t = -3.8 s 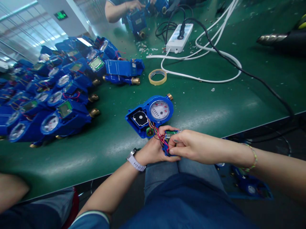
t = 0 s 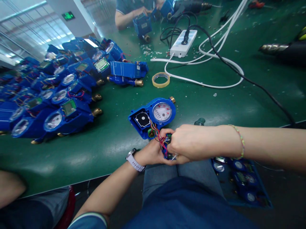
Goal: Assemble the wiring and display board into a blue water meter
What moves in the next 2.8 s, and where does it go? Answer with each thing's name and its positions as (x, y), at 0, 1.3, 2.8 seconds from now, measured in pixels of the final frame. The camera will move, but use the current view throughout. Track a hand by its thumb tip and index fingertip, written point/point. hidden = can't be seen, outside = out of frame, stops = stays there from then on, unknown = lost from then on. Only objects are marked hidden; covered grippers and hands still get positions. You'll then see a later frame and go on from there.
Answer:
dark green-handled screwdriver: (196, 125) hidden (208, 162)

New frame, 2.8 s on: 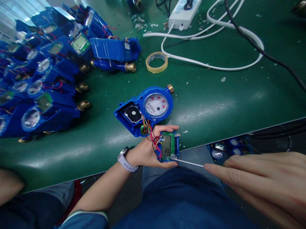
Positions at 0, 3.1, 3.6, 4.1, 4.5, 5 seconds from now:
dark green-handled screwdriver: (210, 168) hidden hidden (198, 167) stops

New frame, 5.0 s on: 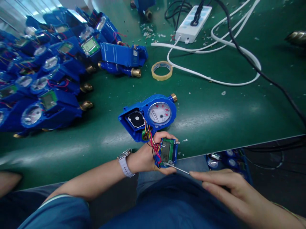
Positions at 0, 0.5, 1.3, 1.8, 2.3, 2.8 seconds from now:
dark green-handled screwdriver: (195, 176) (194, 175) (192, 174) (192, 168) (192, 173) (187, 169)
right hand: (201, 184)/(187, 175) (206, 182)/(188, 174) (196, 179)/(183, 174) (203, 175)/(186, 170) (205, 182)/(188, 172) (196, 175)/(184, 168)

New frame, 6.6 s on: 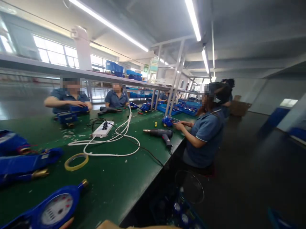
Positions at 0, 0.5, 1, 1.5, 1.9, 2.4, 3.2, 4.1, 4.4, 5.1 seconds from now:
dark green-handled screwdriver: hidden hidden hidden outside outside outside hidden (80, 225) (82, 222) outside

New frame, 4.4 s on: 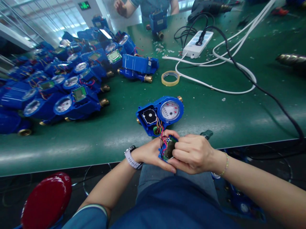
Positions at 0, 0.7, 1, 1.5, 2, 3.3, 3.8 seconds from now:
LCD display board in blue holder: (168, 148) (170, 149) (170, 148) (169, 151) (163, 154) (171, 149) (189, 141)
dark green-handled screwdriver: (201, 137) (214, 166) (204, 191) (213, 131) (201, 117) stops
left hand: (176, 177)/(180, 138) (172, 176)/(180, 133) (172, 177)/(180, 130) (169, 178)/(176, 123) (160, 173)/(168, 133) (168, 163)/(166, 137) (148, 144)/(146, 129)
right hand: (169, 160)/(181, 160) (214, 141)/(206, 142) (201, 169)/(191, 167) (209, 142)/(209, 128) (182, 148)/(180, 123) (167, 161)/(179, 135) (202, 136)/(179, 133)

